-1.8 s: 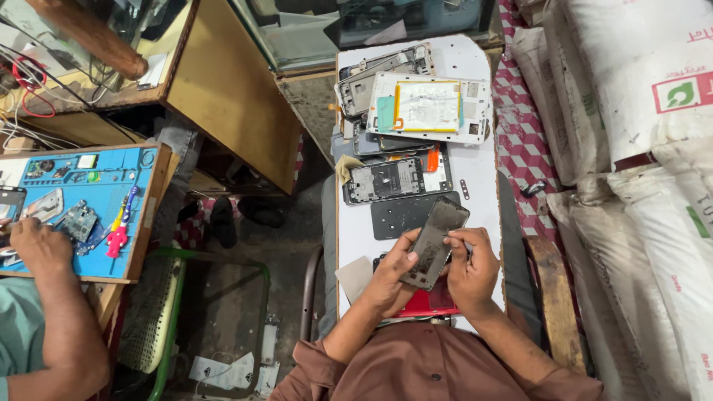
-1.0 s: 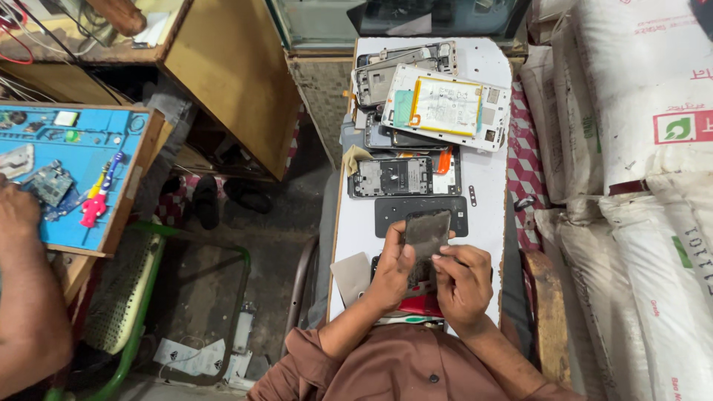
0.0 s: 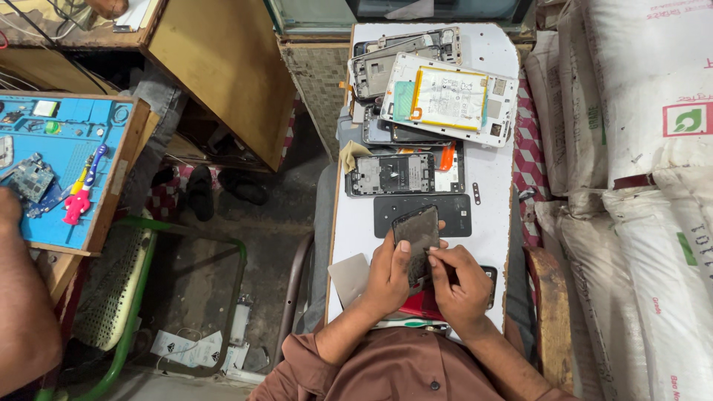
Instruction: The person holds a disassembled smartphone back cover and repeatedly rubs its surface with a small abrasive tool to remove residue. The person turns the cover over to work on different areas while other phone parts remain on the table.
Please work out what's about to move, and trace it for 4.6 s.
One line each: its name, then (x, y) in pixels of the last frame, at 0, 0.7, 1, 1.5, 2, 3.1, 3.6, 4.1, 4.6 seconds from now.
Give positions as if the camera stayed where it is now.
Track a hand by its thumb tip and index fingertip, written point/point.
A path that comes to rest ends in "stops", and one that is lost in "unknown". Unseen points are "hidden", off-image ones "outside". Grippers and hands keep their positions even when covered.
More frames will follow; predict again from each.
grey metal phone cover plate: (417, 246) (410, 246) (407, 244) (407, 243) (406, 242) (408, 247) (407, 246) (407, 247) (400, 244)
left hand: (406, 241)/(423, 223) (393, 228)/(412, 208) (389, 227)/(408, 210) (389, 228)/(408, 213) (387, 228)/(405, 208) (385, 229)/(401, 209) (379, 228)/(401, 209) (377, 227)/(402, 208) (373, 216)/(395, 197)
right hand: (431, 256)/(435, 250) (434, 254)/(436, 248) (429, 255)/(429, 247) (427, 252)/(428, 244) (428, 256)/(427, 249) (442, 254)/(442, 242) (440, 251)/(443, 245) (441, 253)/(443, 248) (446, 252)/(446, 247)

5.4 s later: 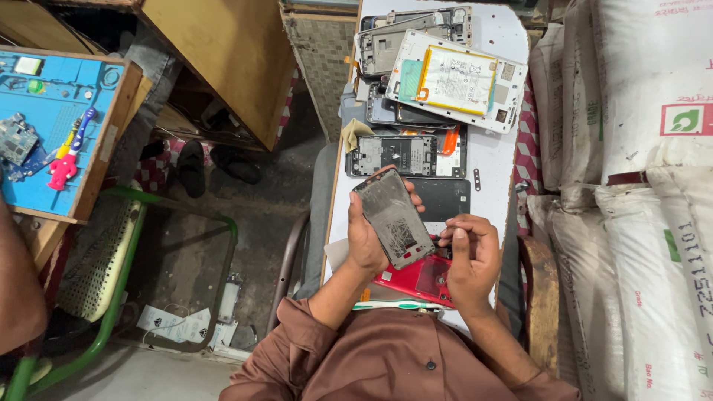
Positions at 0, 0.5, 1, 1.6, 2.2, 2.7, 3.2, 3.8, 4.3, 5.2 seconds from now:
small thin metal scraping tool: (439, 236) (435, 236) (429, 235) (434, 232) (424, 230) (414, 232) (414, 229) stops
left hand: (349, 192)/(392, 169) (346, 190)/(399, 183) (347, 191)/(400, 183) (342, 191)/(401, 180) (347, 191)/(397, 177) (358, 203)/(405, 181) (365, 220)/(394, 168) (368, 219)/(394, 184) stops
right hand: (459, 230)/(457, 226) (447, 235)/(446, 230) (435, 235)/(434, 232) (441, 231)/(441, 227) (429, 235)/(427, 222) (416, 236)/(419, 228) (416, 231)/(419, 225) stops

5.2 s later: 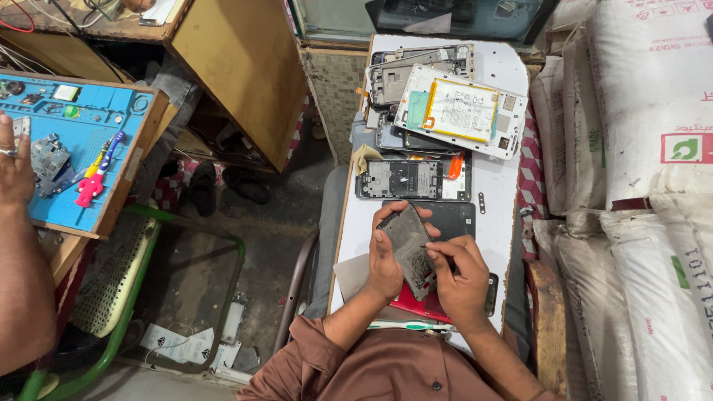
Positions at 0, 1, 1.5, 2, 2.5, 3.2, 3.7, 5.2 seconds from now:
small thin metal scraping tool: (426, 247) (426, 247) (427, 248) (426, 249) (423, 254) (420, 257) (420, 256) (416, 264)
right hand: (430, 251)/(430, 245) (436, 253)/(429, 245) (436, 251)/(432, 244) (437, 251)/(432, 245) (435, 258)/(425, 250) (430, 259)/(424, 251) (432, 260)/(423, 251) (427, 263)/(418, 260)

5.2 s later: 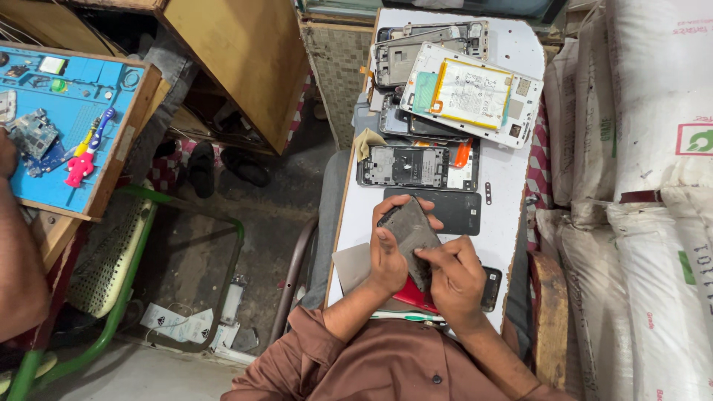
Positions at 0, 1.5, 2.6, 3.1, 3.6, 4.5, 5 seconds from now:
grey metal phone cover plate: (411, 241) (411, 241) (412, 219) (402, 216) (405, 217) (401, 219) (395, 249)
small thin metal scraping tool: (418, 254) (426, 244) hidden hidden hidden hidden (440, 236)
left hand: (381, 237)/(406, 200) (385, 238)/(409, 200) (385, 215)/(413, 200) (378, 219)/(403, 201) (380, 219)/(406, 201) (377, 222)/(402, 205) (363, 233)/(391, 197)
right hand: (429, 253)/(420, 249) (436, 248)/(430, 241) (424, 209)/(431, 203) (421, 200)/(431, 192) (421, 197)/(430, 194) (418, 190)/(419, 178) (457, 229)/(446, 214)

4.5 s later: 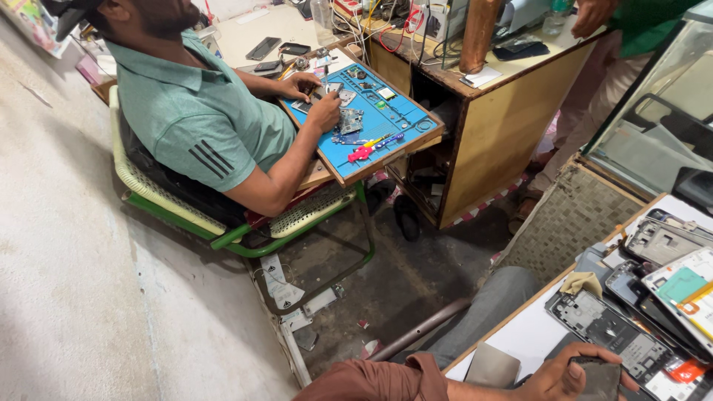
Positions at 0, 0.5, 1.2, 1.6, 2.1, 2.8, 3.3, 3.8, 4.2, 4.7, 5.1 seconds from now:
grey metal phone cover plate: (598, 382) outside outside outside outside outside stops
left hand: (576, 364)/(603, 370) (569, 363)/(606, 355) (584, 378)/(616, 368) (588, 370)/(620, 358) (587, 367)/(621, 361) (583, 362)/(617, 359) stops
right hand: (600, 369)/(608, 359) outside outside outside outside outside outside outside outside outside outside

